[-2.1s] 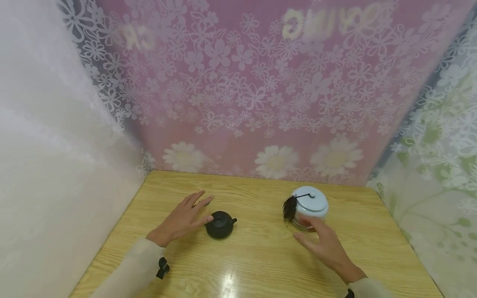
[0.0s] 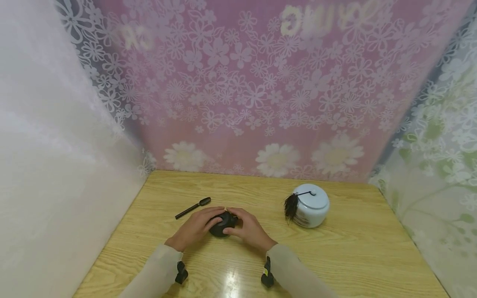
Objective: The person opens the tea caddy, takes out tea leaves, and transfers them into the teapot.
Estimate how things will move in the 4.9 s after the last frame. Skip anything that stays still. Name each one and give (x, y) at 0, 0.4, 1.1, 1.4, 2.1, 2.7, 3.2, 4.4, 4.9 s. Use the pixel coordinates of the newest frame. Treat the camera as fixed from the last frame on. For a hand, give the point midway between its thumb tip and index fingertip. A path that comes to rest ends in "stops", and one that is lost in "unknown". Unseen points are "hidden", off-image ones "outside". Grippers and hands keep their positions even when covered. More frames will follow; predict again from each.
small black teapot lid: (222, 219) (222, 219) (219, 223) (216, 230) (213, 252) stops
left hand: (228, 215) (228, 215) (227, 218) (223, 227) (221, 248) (221, 246) (235, 220) (268, 190) (278, 189)
right hand: (230, 218) (229, 219) (229, 219) (229, 219) (229, 218) (234, 214) (259, 199) (320, 189) (316, 195)

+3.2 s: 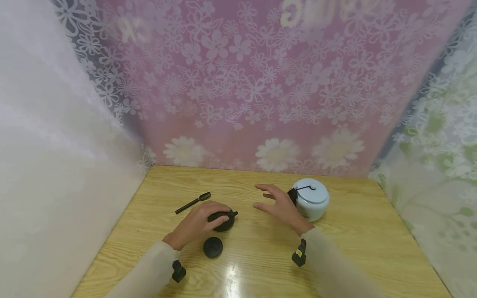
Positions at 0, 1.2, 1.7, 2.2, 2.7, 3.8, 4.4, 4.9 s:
white ceramic tea caddy: (311, 205) (311, 205) (307, 208) (301, 213) (293, 218) stops
white caddy lid with black tassel: (311, 190) (311, 190) (309, 192) (303, 198) (294, 203) stops
left hand: (234, 216) (268, 185) (278, 184) (288, 187) (294, 197) (304, 201) stops
right hand: (258, 195) (320, 184) (316, 190) (308, 197) (299, 202) stops

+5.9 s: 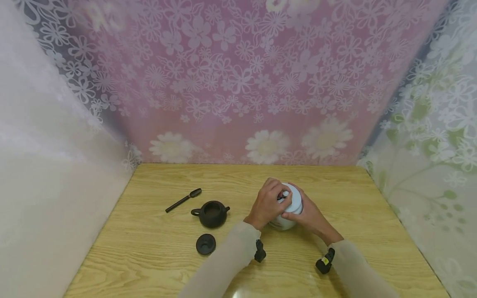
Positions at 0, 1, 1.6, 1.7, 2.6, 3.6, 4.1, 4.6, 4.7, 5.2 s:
white caddy lid with black tassel: (287, 198) (286, 197) (287, 197) (286, 197) (286, 197) (288, 195) (281, 209) (272, 235) (271, 239) (268, 249)
left hand: (295, 193) (292, 195) (292, 195) (292, 195) (294, 195) (295, 191) (288, 206) (280, 233) (279, 237) (277, 247)

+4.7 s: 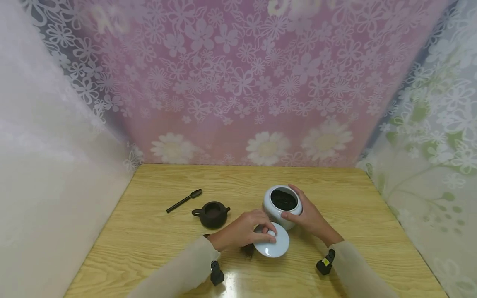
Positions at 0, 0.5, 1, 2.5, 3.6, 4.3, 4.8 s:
white caddy lid with black tassel: (271, 239) (269, 249) stops
dark long-handled tea scoop: (185, 200) (185, 200) (185, 200) (185, 199) (184, 199) (187, 189) (216, 180)
left hand: (279, 237) (278, 248) (277, 247) (191, 199) (175, 205) (180, 189) (205, 178)

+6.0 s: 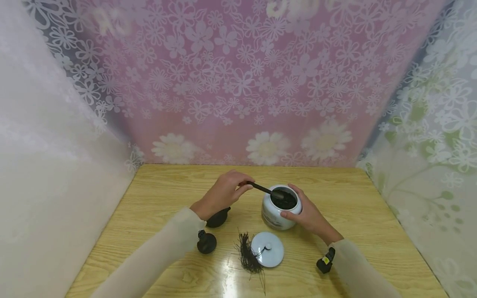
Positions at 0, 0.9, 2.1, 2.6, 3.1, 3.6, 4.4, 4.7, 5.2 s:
dark long-handled tea scoop: (265, 190) (273, 198) (264, 192) (257, 188) (230, 184) (204, 196) (198, 202) (195, 197) (201, 189)
left hand: (258, 185) (276, 198) (256, 187) (244, 183) (217, 182) (192, 193) (191, 198) (189, 194) (189, 185)

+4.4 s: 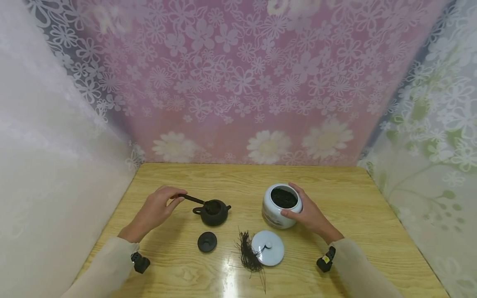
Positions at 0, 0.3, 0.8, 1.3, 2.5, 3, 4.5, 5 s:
dark long-handled tea scoop: (199, 201) (196, 196) (202, 188) (238, 184) (272, 194) (272, 195) (240, 183) (207, 188)
left hand: (191, 197) (189, 192) (190, 183) (226, 179) (274, 192) (276, 194) (226, 178) (194, 184)

